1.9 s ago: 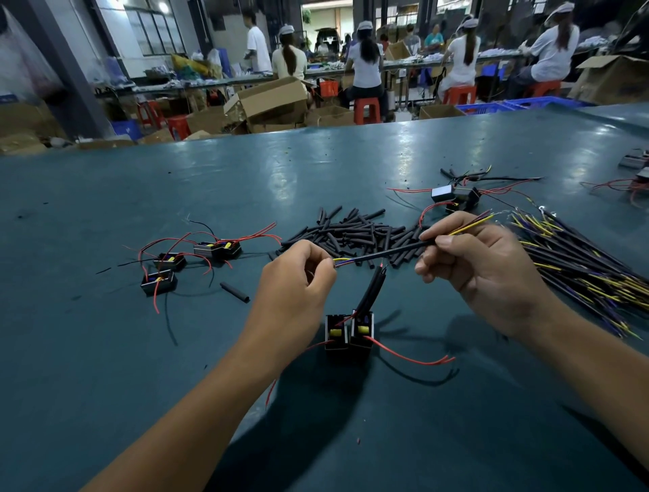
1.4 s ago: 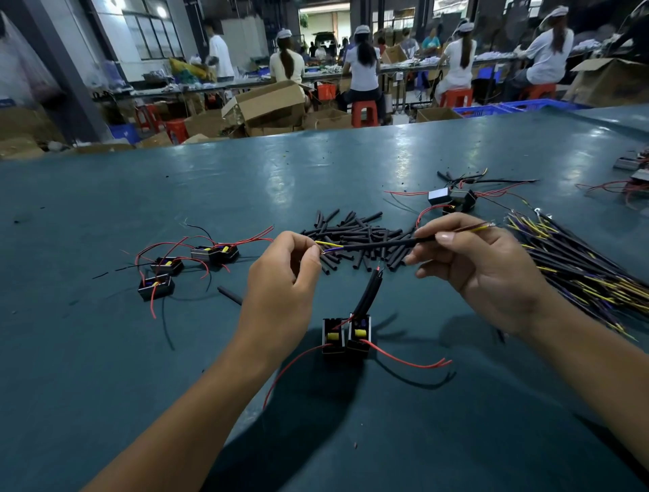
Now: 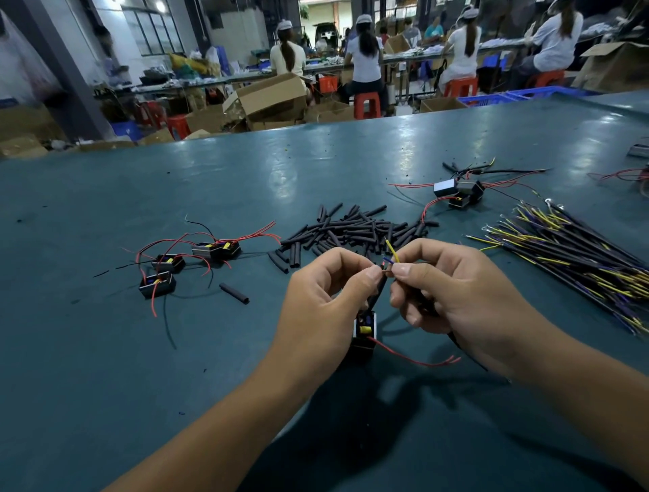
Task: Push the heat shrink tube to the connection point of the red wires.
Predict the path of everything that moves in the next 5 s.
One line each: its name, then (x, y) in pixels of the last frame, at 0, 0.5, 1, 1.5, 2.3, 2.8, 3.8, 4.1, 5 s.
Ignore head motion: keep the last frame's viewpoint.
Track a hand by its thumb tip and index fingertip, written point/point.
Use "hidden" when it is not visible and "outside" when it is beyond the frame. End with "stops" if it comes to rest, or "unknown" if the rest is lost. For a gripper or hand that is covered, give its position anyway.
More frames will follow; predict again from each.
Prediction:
black-sleeved cable with yellow and purple wires: (393, 258) (393, 258) (397, 256) (403, 242) (491, 378) (429, 302) (424, 288) (426, 272) (428, 280)
black module pair with red wires and heat shrink tubes: (362, 333) (354, 356) stops
left hand: (378, 268)/(381, 281) (369, 280)/(368, 288) (378, 279)/(391, 295) (342, 275)/(355, 286) (382, 278)/(375, 280) (396, 306)/(391, 323) (397, 303)/(377, 317) (397, 282)/(387, 307) (400, 300)/(401, 315)
right hand: (389, 268)/(394, 277) (385, 272)/(390, 291) (387, 267)/(392, 284) (398, 258)/(403, 274) (395, 280)/(404, 300) (409, 314)/(409, 325) (402, 301)/(414, 310) (410, 289)/(413, 312) (401, 297)/(420, 312)

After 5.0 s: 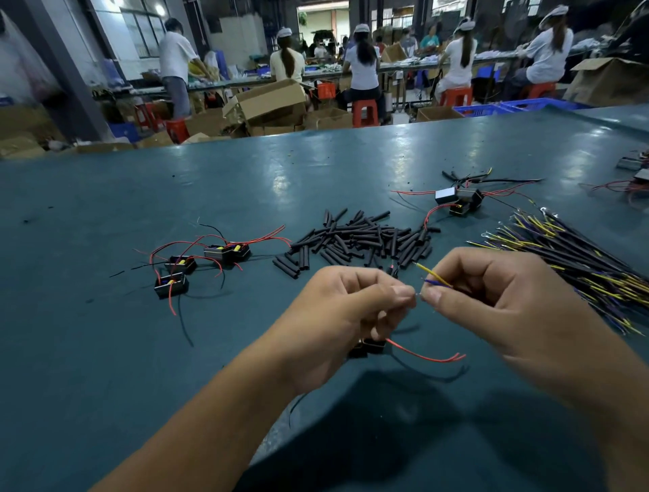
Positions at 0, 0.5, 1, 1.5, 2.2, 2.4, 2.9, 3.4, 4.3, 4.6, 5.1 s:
black-sleeved cable with yellow and purple wires: (438, 279) (476, 292) (394, 272) (391, 269) (394, 266) (396, 264) (411, 274) (410, 253) (406, 259) (409, 258) (401, 274)
black module pair with red wires and heat shrink tubes: (368, 347) (368, 347) (366, 328) (370, 332) stops
left hand: (412, 297)/(414, 311) (379, 266)/(376, 262) (386, 271)/(383, 281) (384, 281)/(383, 302) (383, 268)/(368, 277) (384, 268)/(369, 279) (377, 265)/(367, 275) (387, 264)/(380, 270) (354, 280)/(361, 294) (387, 262)/(394, 290) (375, 289)/(384, 301)
right hand: (414, 294)/(431, 308) (408, 262)/(405, 277) (391, 279)/(390, 289) (392, 276)/(397, 288) (392, 278)/(401, 284) (394, 271)/(401, 270) (390, 275)/(375, 261) (394, 263)/(395, 281) (389, 266)/(398, 278) (392, 267)/(397, 279) (388, 279)/(388, 287)

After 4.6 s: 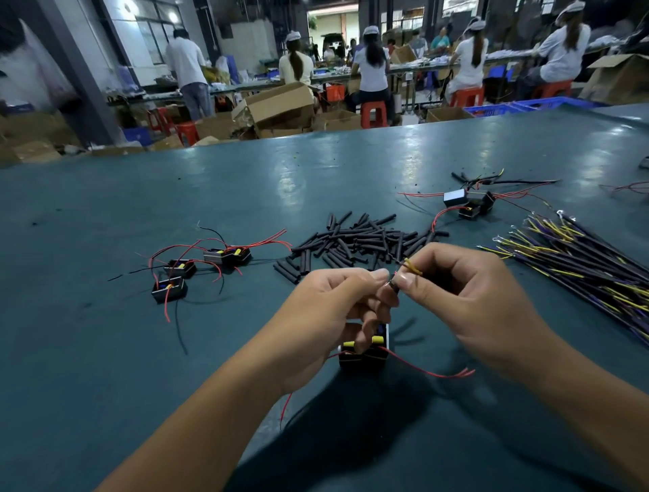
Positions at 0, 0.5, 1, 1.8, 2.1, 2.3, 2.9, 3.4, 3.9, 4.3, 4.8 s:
black-sleeved cable with yellow and purple wires: (413, 269) (404, 286) (406, 277) (515, 315) (496, 312) (491, 309) (432, 262) (413, 264) (493, 390) (481, 386) (488, 391)
black module pair with red wires and heat shrink tubes: (364, 346) (364, 346) (364, 346) (364, 346) (379, 343) (376, 343) (374, 345) (370, 347) (368, 354) stops
left hand: (389, 273)/(396, 303) (376, 302)/(385, 316) (380, 295)/(382, 307) (394, 298)/(386, 279) (403, 298)/(391, 295) (395, 301)/(383, 306) (391, 302)/(386, 301) (385, 302)/(390, 302) (386, 300)/(388, 308) stops
right hand: (394, 277)/(400, 291) (390, 292)/(390, 300) (390, 290)/(402, 304) (440, 257)/(445, 272) (435, 258)/(426, 267) (433, 258)/(418, 264) (422, 272)/(423, 258) (419, 274)/(416, 272) (402, 283)/(401, 295) (395, 288)/(394, 292) (391, 293)/(390, 296)

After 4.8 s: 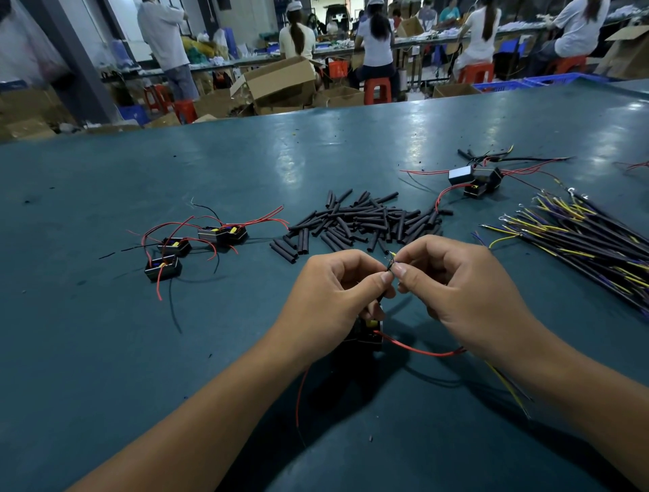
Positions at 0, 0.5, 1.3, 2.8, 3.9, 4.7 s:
black-sleeved cable with yellow and purple wires: (493, 369) (431, 280) (419, 291) (429, 286) stops
left hand: (387, 276)/(387, 285) (387, 269)/(386, 260) (376, 275)/(372, 296) (380, 272)/(375, 269) (378, 266)/(369, 268) (380, 269)/(376, 282)
right hand: (393, 269)/(392, 271) (395, 271)/(398, 278) (392, 281)/(393, 284) (394, 280)/(396, 286) (394, 282)/(396, 286) (394, 280)/(393, 281)

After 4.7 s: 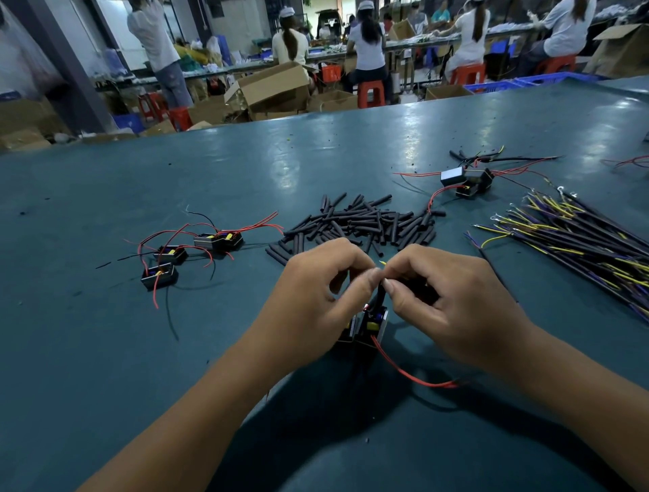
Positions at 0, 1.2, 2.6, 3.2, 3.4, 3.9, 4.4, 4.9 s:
black-sleeved cable with yellow and purple wires: (422, 289) (424, 289) (429, 282) (430, 283) (426, 285) (423, 286) (404, 286) (425, 281)
left hand: (372, 271)/(368, 285) (372, 273)/(367, 275) (372, 265)/(366, 270) (366, 266)/(367, 267) (368, 273)/(375, 278) (375, 272)/(371, 283) (365, 280)/(367, 299) (367, 274)/(368, 270)
right hand: (385, 282)/(385, 283) (387, 282)/(389, 286) (390, 280)/(393, 284) (391, 277)/(394, 283) (392, 278)/(395, 283) (393, 278)/(397, 283) (390, 276)/(395, 284) (396, 274)/(397, 277)

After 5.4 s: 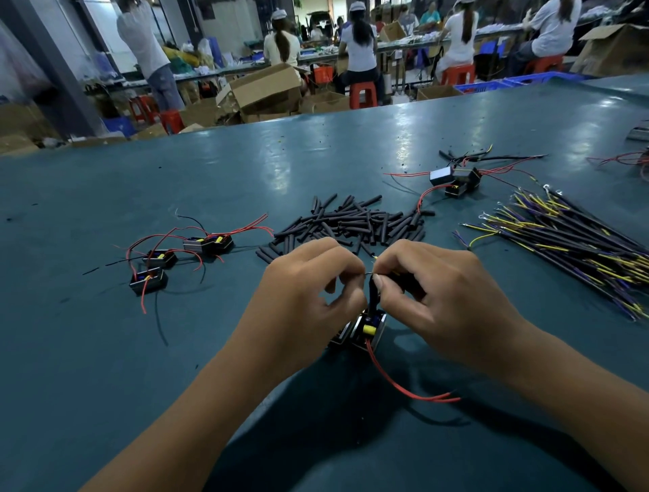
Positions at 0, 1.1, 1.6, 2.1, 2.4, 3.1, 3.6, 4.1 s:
black-sleeved cable with yellow and purple wires: (408, 283) (382, 265) (383, 269) (383, 260) (381, 268) (391, 275) (385, 276) (381, 271)
black module pair with red wires and heat shrink tubes: (360, 330) (361, 332) (382, 346) (369, 344) stops
left hand: (354, 274)/(355, 283) (371, 282)/(381, 285) (395, 295)/(398, 292) (383, 301)/(371, 292) (386, 304)/(372, 294) (391, 304)/(373, 286) (383, 290)/(376, 294) (371, 273)/(365, 267)
right hand: (377, 278)/(381, 280) (389, 265)/(378, 253) (387, 271)/(384, 264) (385, 268)/(383, 258) (379, 269)/(370, 257) (387, 263)/(376, 255) (384, 266)/(375, 265) (379, 268)/(377, 256)

